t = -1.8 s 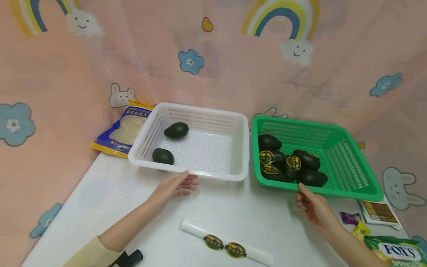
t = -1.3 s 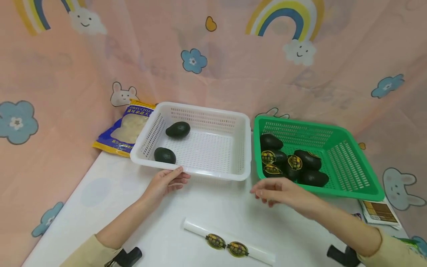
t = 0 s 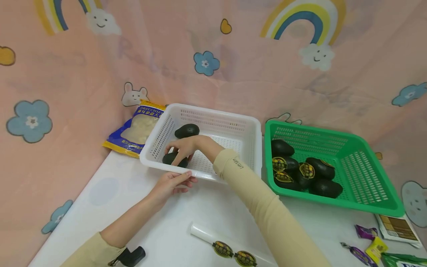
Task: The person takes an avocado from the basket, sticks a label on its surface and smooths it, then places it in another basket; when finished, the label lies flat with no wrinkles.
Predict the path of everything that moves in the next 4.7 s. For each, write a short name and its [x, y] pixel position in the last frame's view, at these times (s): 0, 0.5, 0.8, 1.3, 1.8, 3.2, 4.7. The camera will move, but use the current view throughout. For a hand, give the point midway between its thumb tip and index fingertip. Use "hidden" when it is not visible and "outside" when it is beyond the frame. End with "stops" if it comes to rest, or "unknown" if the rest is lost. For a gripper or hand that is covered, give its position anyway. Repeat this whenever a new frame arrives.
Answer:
dark green avocado: [175, 159] [197, 143] [232, 151] [262, 214] [258, 216] [255, 215] [257, 196]
white label backing roll: [235, 248] [235, 248] [235, 248] [235, 248] [241, 251] [246, 234] [246, 221]
black and yellow oval label: [246, 259] [246, 259] [246, 259] [246, 259] [246, 259] [253, 234] [251, 222]
black and yellow oval label: [223, 249] [223, 249] [223, 249] [223, 249] [223, 249] [229, 230] [228, 220]
left hand: [194, 176] [195, 177] [195, 176] [199, 180] [222, 243] [225, 231] [224, 220]
right hand: [169, 160] [193, 145] [228, 151] [259, 208] [257, 214] [251, 216] [260, 215]

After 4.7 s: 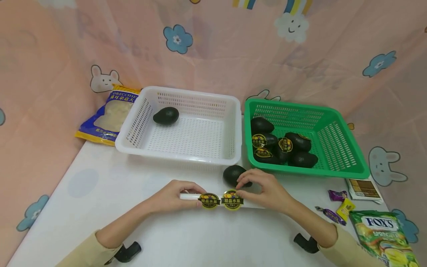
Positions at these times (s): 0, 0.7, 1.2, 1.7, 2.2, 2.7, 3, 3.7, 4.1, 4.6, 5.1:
dark green avocado: [236, 176] [236, 176] [236, 176] [237, 177] [236, 177] [233, 177] [229, 181] [228, 190] [227, 191] [228, 195] [233, 195]
white label backing roll: [227, 200] [229, 220] [224, 224] stops
black and yellow oval label: [232, 200] [240, 187] [237, 189] [237, 180] [235, 178] [229, 178] [226, 184] [227, 193] [224, 193] [227, 196] [231, 195]
black and yellow oval label: [209, 200] [215, 220] [213, 228] stops
left hand: [206, 201] [213, 215] [232, 191] [232, 180] [229, 176] [223, 175] [223, 179] [220, 193] [219, 190] [233, 199] [239, 197]
right hand: [240, 194] [249, 186] [246, 188] [248, 184] [247, 183] [241, 177] [236, 180] [226, 189] [226, 190] [231, 187] [284, 170]

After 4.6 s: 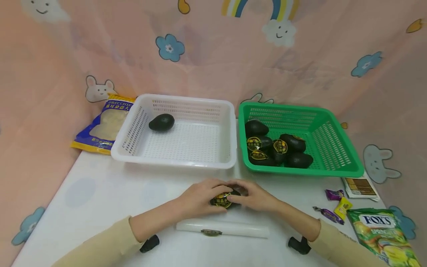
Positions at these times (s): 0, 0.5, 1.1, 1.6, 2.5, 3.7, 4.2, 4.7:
dark green avocado: [225, 198] [230, 198] [292, 148] [288, 160] stops
dark green avocado: [162, 122] [162, 122] [162, 122] [162, 122] [162, 122] [160, 125] [170, 142] [184, 130]
black and yellow oval label: [223, 200] [228, 198] [292, 148] [287, 163] stops
left hand: [230, 202] [235, 200] [298, 151] [266, 154] [184, 167] stops
right hand: [228, 190] [279, 171] [280, 176] [280, 175] [269, 179] [160, 125] [168, 145] [182, 136]

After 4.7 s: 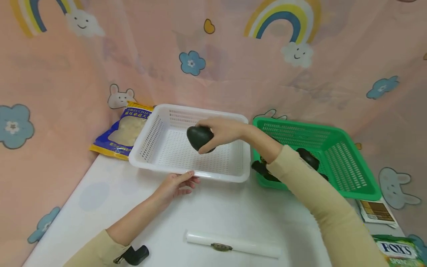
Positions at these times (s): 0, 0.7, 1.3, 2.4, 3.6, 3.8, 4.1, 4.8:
dark green avocado: [201, 139] [243, 204] [244, 212] [240, 208] stops
white label backing roll: [232, 244] [232, 244] [232, 244] [244, 233] [243, 228] [244, 226] [240, 240] [234, 252]
black and yellow oval label: [222, 247] [222, 247] [222, 247] [226, 228] [229, 220] [232, 219] [243, 201] [240, 209]
left hand: [198, 177] [198, 177] [217, 218] [223, 231] [225, 224] [226, 224] [223, 234] [233, 206]
right hand: [198, 145] [240, 205] [239, 214] [234, 208] [241, 216] [243, 219] [254, 205] [252, 216]

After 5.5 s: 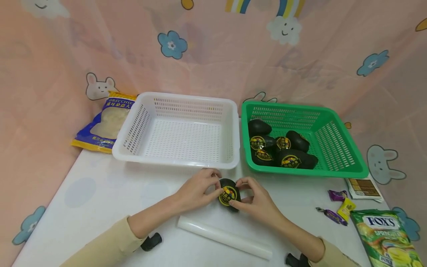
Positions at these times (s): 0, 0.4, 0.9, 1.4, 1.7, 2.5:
dark green avocado: [228, 194] [227, 194] [226, 194] [225, 195] [226, 196] [278, 132]
black and yellow oval label: [228, 196] [226, 196] [225, 196] [226, 196] [225, 196] [284, 133]
left hand: [221, 193] [219, 196] [221, 192] [228, 198] [227, 198] [286, 133]
right hand: [234, 195] [233, 194] [229, 186] [226, 191] [243, 178] [276, 174]

